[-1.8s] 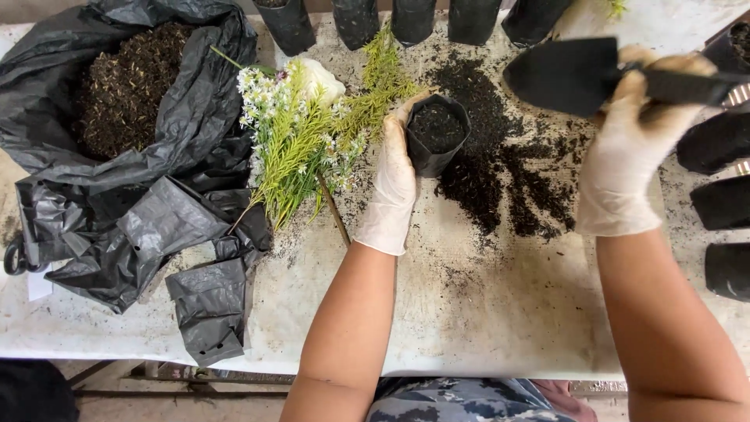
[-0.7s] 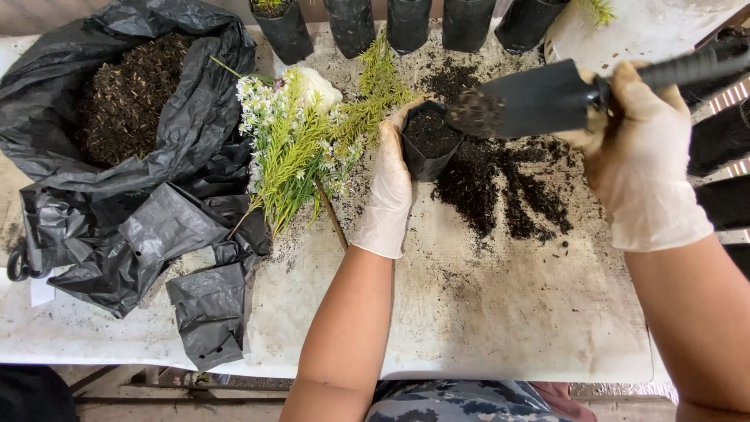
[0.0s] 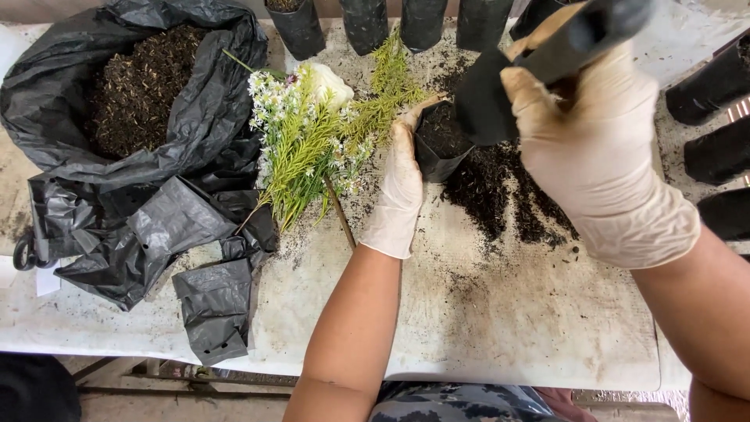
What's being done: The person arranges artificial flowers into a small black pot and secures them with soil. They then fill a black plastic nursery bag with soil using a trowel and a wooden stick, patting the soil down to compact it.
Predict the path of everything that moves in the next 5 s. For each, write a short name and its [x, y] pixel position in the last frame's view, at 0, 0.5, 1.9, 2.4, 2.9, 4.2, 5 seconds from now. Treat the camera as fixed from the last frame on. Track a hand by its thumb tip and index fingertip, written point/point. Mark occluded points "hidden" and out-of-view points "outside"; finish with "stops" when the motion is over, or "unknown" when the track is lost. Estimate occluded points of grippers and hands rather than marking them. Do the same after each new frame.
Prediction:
black garden trowel: [533, 70] [524, 70] [600, 104] [567, 96] [547, 116] [605, 160] [577, 76]
right hand: [516, 74]/[538, 44] [506, 68]/[518, 49] [623, 96]/[636, 87] [563, 95]/[610, 81] [540, 116]/[577, 105] [623, 149]/[633, 141] [573, 58]/[611, 46]

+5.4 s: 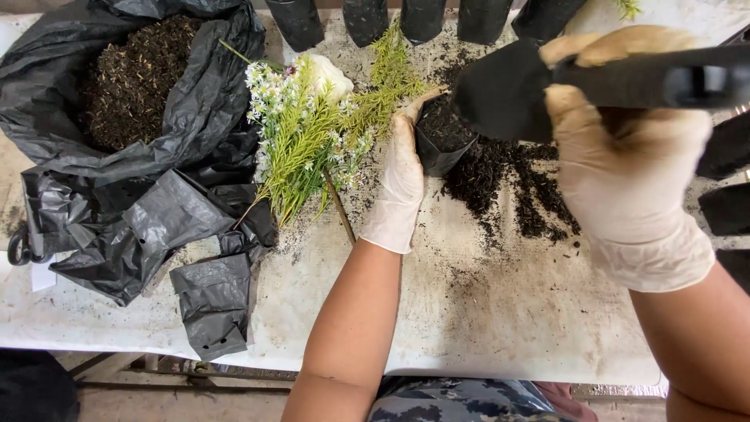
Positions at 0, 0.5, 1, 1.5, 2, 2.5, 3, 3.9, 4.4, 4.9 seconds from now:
black garden trowel: [557, 84] [621, 147] [618, 145] [597, 88] [568, 111] [567, 97] [555, 116] [534, 172] stops
thin wooden stick: [341, 209] [341, 209] [341, 209] [341, 209] [341, 209] [341, 209] [341, 209] [352, 228] [358, 238] [559, 79]
left hand: [396, 116]/[440, 93] [398, 114]/[439, 93] [399, 115]/[442, 91] [396, 115]/[439, 91] [396, 114]/[440, 89] [397, 115]/[441, 89] [396, 116]/[436, 94] [322, 115]/[392, 76] [157, 179]/[208, 89] [410, 97]/[393, 64]
right hand: [556, 76]/[592, 60] [633, 145]/[661, 146] [642, 135]/[656, 136] [607, 79]/[640, 70] [570, 119]/[617, 105] [567, 95]/[615, 86] [555, 114]/[599, 100] [524, 207]/[495, 191] [384, 280]/[376, 289] [629, 25]/outside

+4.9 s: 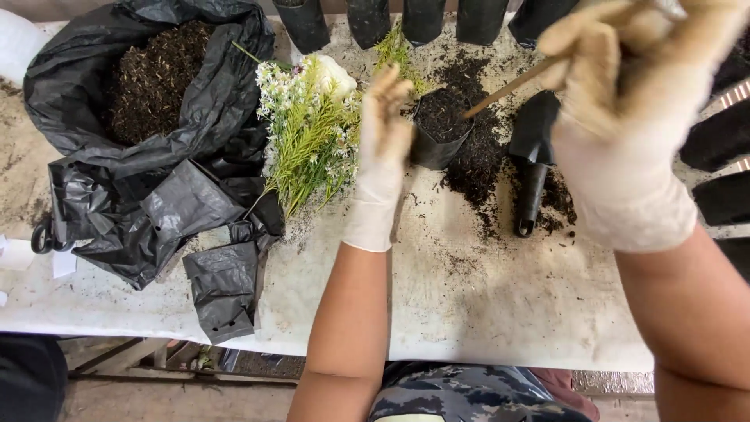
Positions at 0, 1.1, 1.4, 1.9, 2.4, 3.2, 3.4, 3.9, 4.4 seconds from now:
thin wooden stick: [545, 67] [474, 51] [476, 77] [480, 51] [505, 60] [476, 47] [537, 49] [560, 143] [542, 149]
left hand: [410, 90]/[396, 62] [472, 141]/[430, 86] [472, 140]/[431, 87] [473, 144]/[433, 87] [473, 143]/[434, 85] [471, 141]/[430, 85] [472, 143]/[426, 82] [335, 111]/[320, 106] [272, 157]/[270, 162]
right hand: [604, 15]/outside [476, 44]/[483, 16] [473, 75]/[476, 53] [474, 43]/[486, 14] [490, 64]/[511, 29] [455, 59]/[462, 41] [513, 30]/[525, 27] [567, 166]/[541, 151] [559, 183]/[523, 163]

